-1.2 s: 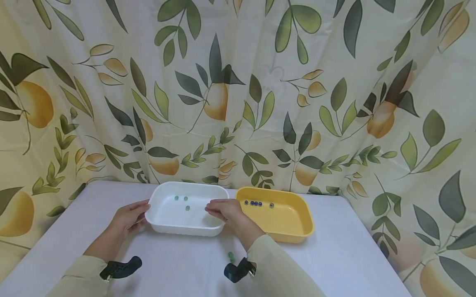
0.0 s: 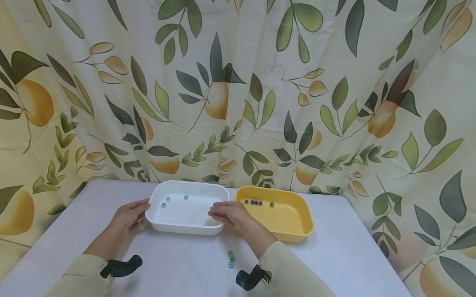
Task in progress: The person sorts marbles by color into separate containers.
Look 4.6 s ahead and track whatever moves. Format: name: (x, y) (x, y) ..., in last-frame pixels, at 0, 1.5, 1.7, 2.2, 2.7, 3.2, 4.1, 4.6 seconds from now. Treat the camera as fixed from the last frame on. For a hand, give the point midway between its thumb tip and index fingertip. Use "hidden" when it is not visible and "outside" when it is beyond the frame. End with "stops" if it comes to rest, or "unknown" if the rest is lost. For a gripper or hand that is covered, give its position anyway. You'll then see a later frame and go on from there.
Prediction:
right hand: (221, 206) (240, 234) (240, 237) (241, 241) (240, 245) stops

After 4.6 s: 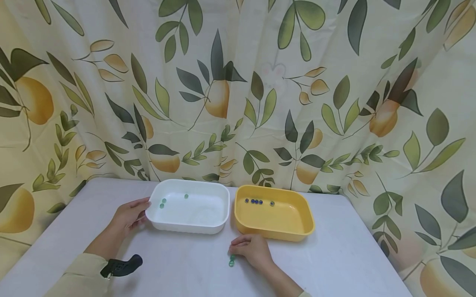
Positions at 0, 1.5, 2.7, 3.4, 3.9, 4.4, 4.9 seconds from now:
green glass marble: (231, 252) (231, 243) (218, 238) (213, 223) (211, 218) (210, 209) (213, 203)
right hand: (239, 247) (241, 241) (228, 233) (223, 218) (221, 212) (222, 207) (223, 201)

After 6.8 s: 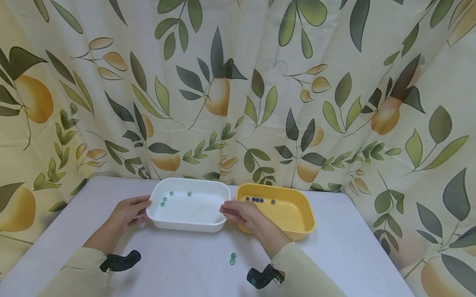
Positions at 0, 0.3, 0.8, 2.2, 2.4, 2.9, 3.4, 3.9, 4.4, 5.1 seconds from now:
right hand: (233, 203) (239, 210) (244, 228) (241, 251) (240, 251) (240, 253) (240, 254) (240, 252) (244, 249) (245, 247)

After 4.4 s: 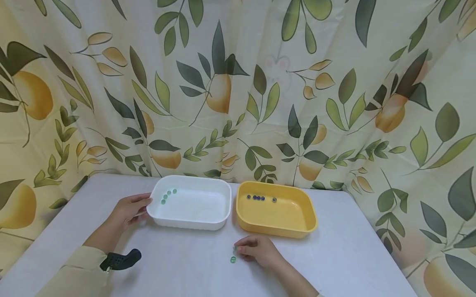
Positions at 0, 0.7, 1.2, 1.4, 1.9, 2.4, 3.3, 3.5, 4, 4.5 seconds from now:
green glass marble: (235, 249) (237, 246) (235, 245) (233, 243) (229, 237) (222, 227) (211, 213) (211, 212) (211, 204) (209, 202)
right hand: (245, 248) (246, 246) (244, 244) (242, 242) (239, 235) (230, 224) (221, 207) (222, 206) (220, 203) (217, 201)

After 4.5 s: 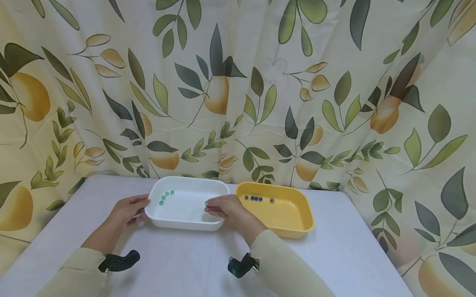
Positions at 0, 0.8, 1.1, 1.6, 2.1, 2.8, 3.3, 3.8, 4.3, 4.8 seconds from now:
green glass marble: (207, 203) (165, 196) stops
right hand: (215, 202) (217, 198) (218, 198) (224, 204) (235, 220) (243, 238) (243, 250) (240, 256) stops

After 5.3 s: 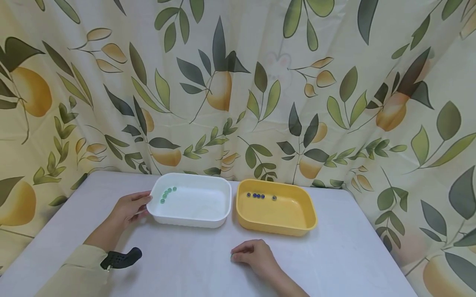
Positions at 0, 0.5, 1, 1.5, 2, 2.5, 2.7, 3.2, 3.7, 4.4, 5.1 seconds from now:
green glass marble: (233, 256) (232, 253) (233, 252) (232, 250) (229, 246) (223, 236) (221, 231) (217, 220) (211, 213) (205, 206) (202, 204)
right hand: (240, 255) (241, 253) (242, 251) (241, 249) (239, 244) (233, 232) (231, 227) (226, 219) (219, 211) (213, 204) (211, 202)

